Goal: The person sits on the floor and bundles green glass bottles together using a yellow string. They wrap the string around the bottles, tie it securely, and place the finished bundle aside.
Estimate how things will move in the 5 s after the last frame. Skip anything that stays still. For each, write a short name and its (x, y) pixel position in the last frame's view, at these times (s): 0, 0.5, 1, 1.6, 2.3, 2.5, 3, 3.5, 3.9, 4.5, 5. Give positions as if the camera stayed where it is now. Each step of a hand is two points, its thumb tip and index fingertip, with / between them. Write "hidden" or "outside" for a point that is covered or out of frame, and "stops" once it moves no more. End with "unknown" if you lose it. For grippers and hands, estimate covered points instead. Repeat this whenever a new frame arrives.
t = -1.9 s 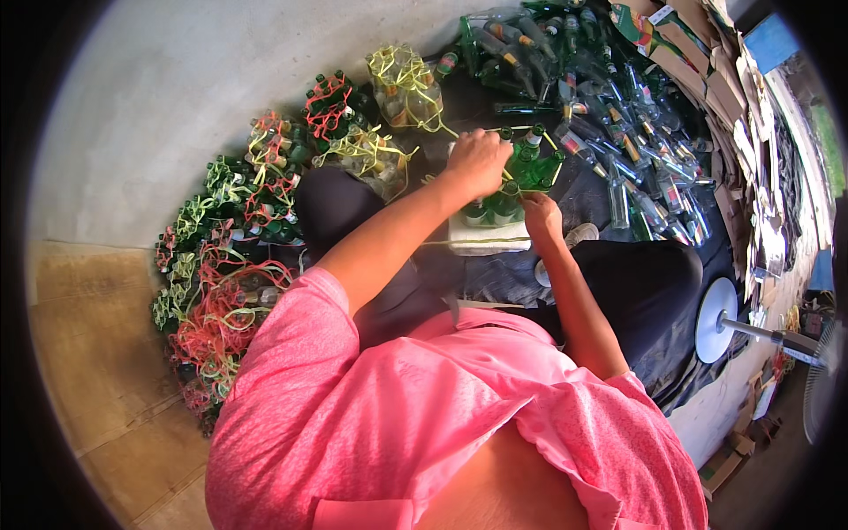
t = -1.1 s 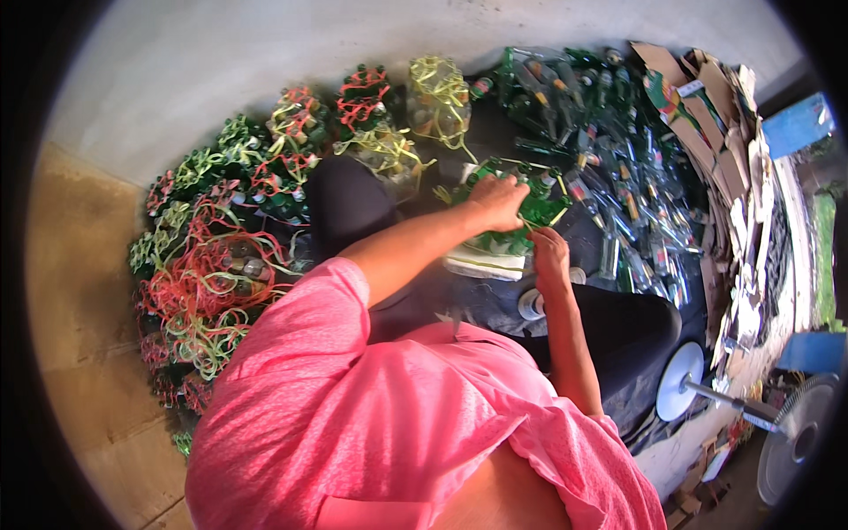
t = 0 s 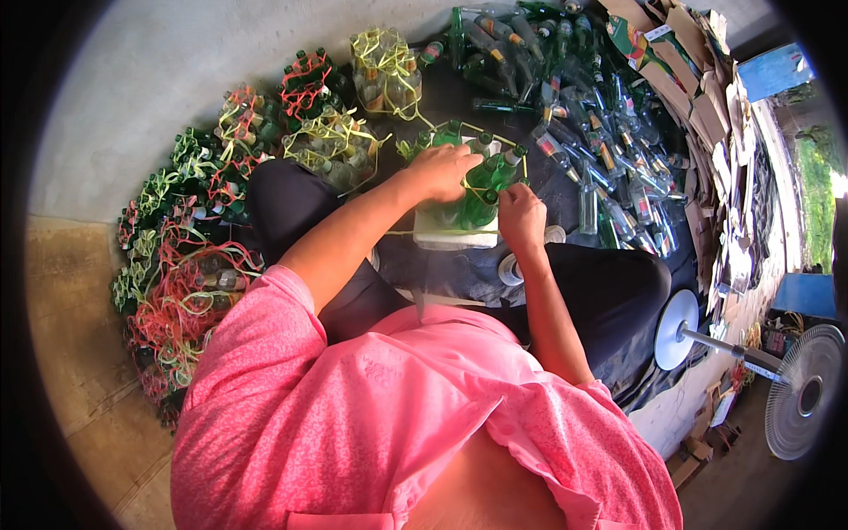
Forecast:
left hand: (458, 191)/(477, 157) (433, 158)/(442, 135) (433, 177)/(408, 128) (430, 177)/(408, 138) (436, 182)/(416, 131) (426, 181)/(413, 143) (375, 254)/(375, 251) (375, 254)/(375, 252) (373, 253)/(371, 250) (407, 210)/(411, 211) (463, 177)/(467, 174)

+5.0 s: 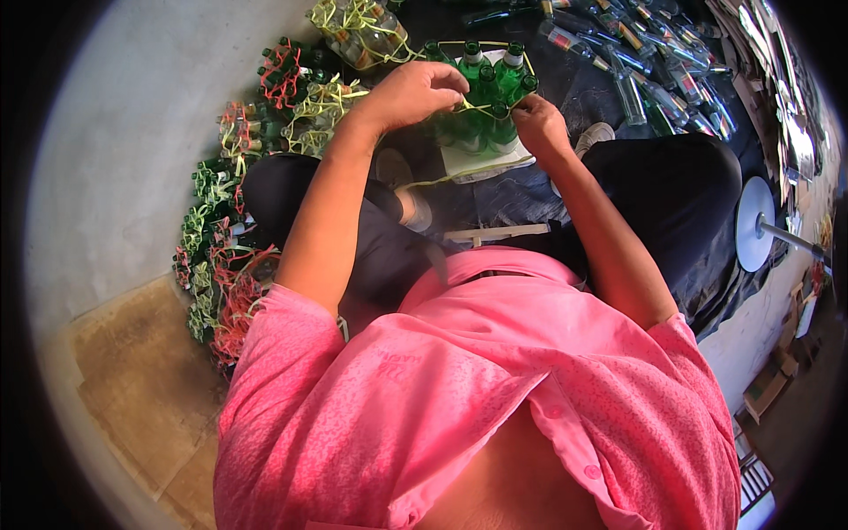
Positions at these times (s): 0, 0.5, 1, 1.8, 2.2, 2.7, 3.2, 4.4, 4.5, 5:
yellow string: (485, 110) (507, 109) (515, 107) (518, 104) (521, 104) (522, 102) (529, 106) (514, 96) stops
left hand: (458, 100)/(464, 95) (500, 114)/(500, 98) (509, 117)/(505, 106) (512, 110)/(512, 104) (511, 111)/(512, 105) (512, 108)/(506, 107) (503, 105)/(502, 101) (484, 90)/(477, 84) stops
right hand: (516, 111)/(513, 107) (517, 110)/(514, 109) (518, 109)/(518, 111) (517, 107)/(525, 114) (517, 107)/(525, 112) (520, 103)/(529, 109) (545, 111)/(551, 113) (545, 106)/(547, 112) stops

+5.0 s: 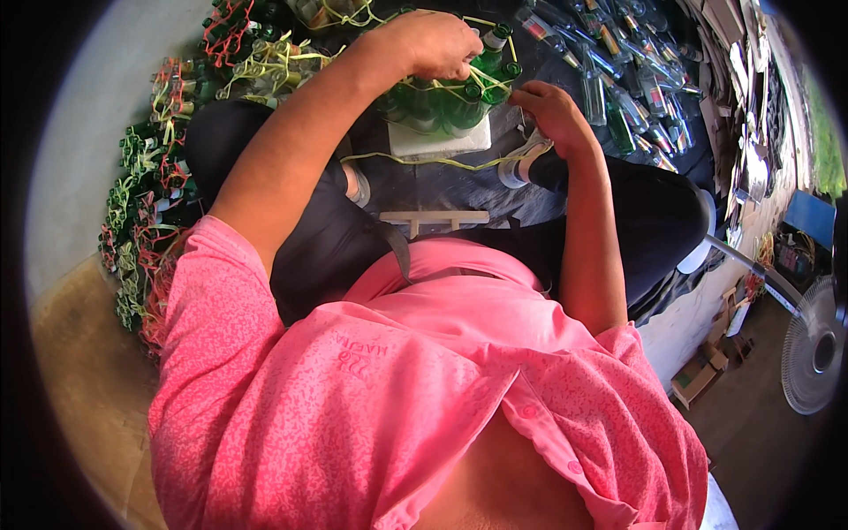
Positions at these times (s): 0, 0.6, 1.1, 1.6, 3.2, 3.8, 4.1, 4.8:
yellow string: (486, 79) (473, 79) (481, 72) (482, 77) (486, 120) (474, 102) (472, 90) (462, 89)
left hand: (456, 67)/(449, 59) (441, 53)/(438, 46) (466, 37)/(467, 33) (465, 36)/(468, 35) (476, 109)/(476, 109) (472, 110)/(474, 81) (438, 85)/(452, 60) (402, 87)/(379, 79)
right hand: (513, 95)/(510, 103) (489, 95)/(483, 102) (500, 93)/(491, 99) (505, 100)/(499, 103) (486, 138)/(487, 141) (485, 134)/(483, 133) (487, 123)/(485, 127) (500, 109)/(498, 111)

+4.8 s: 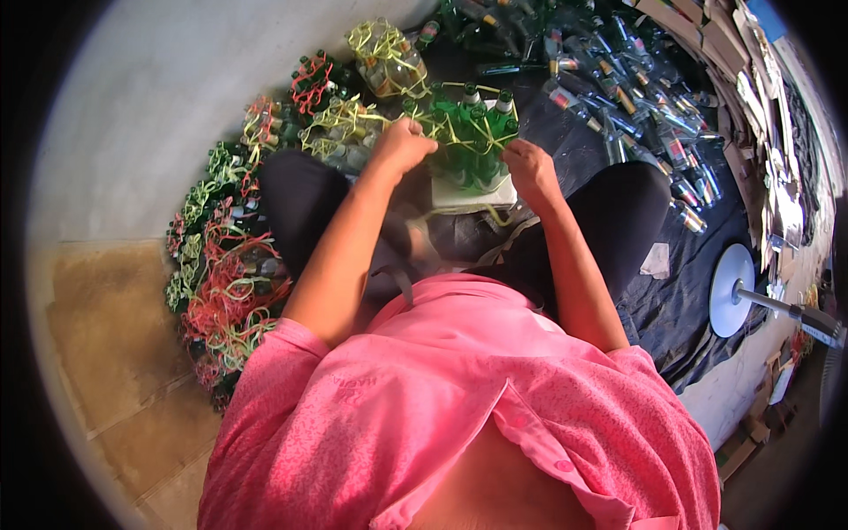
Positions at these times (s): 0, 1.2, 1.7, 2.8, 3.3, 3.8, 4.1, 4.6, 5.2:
bundle of green glass bottles: (464, 140) (457, 124) (455, 126) (451, 128) (457, 119) (459, 118) (453, 119) stops
yellow string: (477, 143) (455, 145) (457, 148) (438, 143) (461, 149) (467, 148) (463, 146) (474, 148) (486, 144)
left hand: (434, 143)/(419, 137) (447, 155)/(413, 126) (457, 156)/(412, 121) (425, 150)/(410, 111) (461, 159)/(466, 141) (466, 166)/(469, 150) (462, 160)/(465, 150) (470, 155)/(470, 149) (472, 157)/(472, 152)
right hand: (507, 158)/(507, 161) (468, 175)/(471, 185) (470, 185)/(477, 191) (470, 164)/(465, 160) (467, 161)/(467, 158) (468, 157)/(469, 164) (463, 157)/(464, 162) (474, 155)/(484, 160) (481, 150)/(489, 153)

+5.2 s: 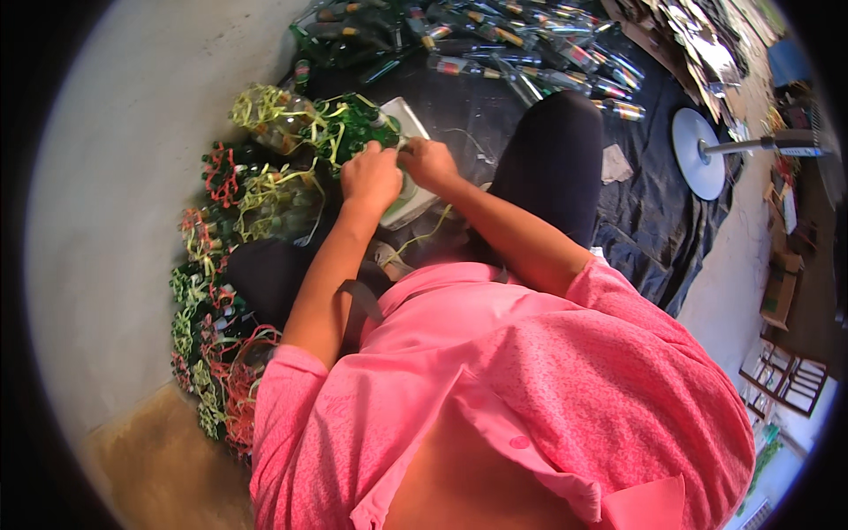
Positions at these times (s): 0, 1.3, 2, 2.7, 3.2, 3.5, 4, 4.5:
yellow string: (399, 147) (373, 160) (372, 155) (374, 154) (376, 157) (381, 156) (379, 148) (372, 153)
left hand: (391, 166)/(389, 161) (350, 155)/(346, 154) (349, 139)/(346, 138) (353, 141)/(351, 140) (360, 186)/(336, 166) (390, 186)/(332, 178) (401, 168)/(339, 172) (383, 164)/(320, 160)
right hand: (398, 155)/(407, 154) (399, 163)/(402, 166) (390, 166)/(393, 171) (393, 163)/(391, 162) (398, 166)/(400, 166) (407, 164)/(404, 164) (406, 167)/(406, 168) (392, 176)/(392, 177)

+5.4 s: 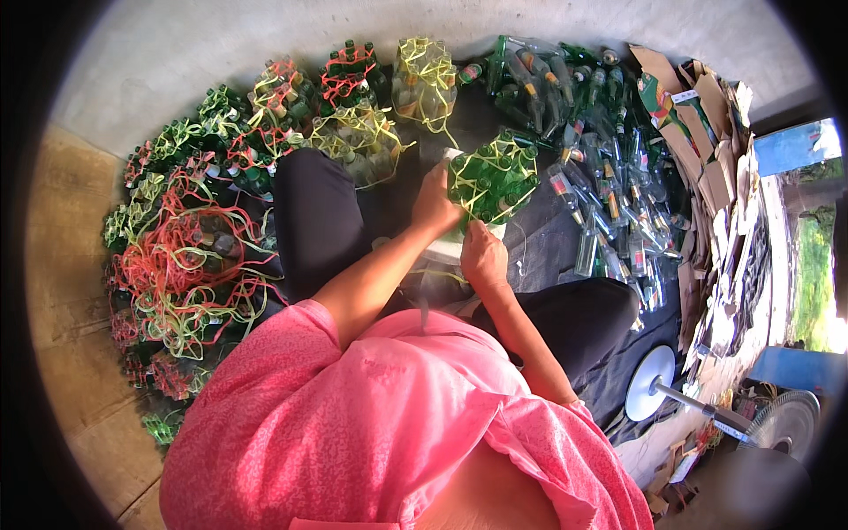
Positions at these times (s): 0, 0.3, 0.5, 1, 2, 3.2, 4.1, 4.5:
yellow string: (474, 200) (475, 203) (473, 201) (485, 193) (482, 212) (496, 213) (495, 208) (482, 208)
left hand: (477, 201)/(452, 156) (472, 196)/(448, 159) (469, 203)/(448, 157) (467, 204)/(446, 160) (463, 203)/(451, 160) (475, 221)/(473, 221) (471, 217)/(469, 213) (469, 207)/(468, 205)
right hand: (469, 233)/(470, 236) (470, 238)/(471, 240) (472, 235)/(472, 239) (498, 207)/(501, 214) (486, 224)/(483, 219) (474, 218)/(472, 224) (479, 216)/(479, 220) (476, 215)/(479, 221)

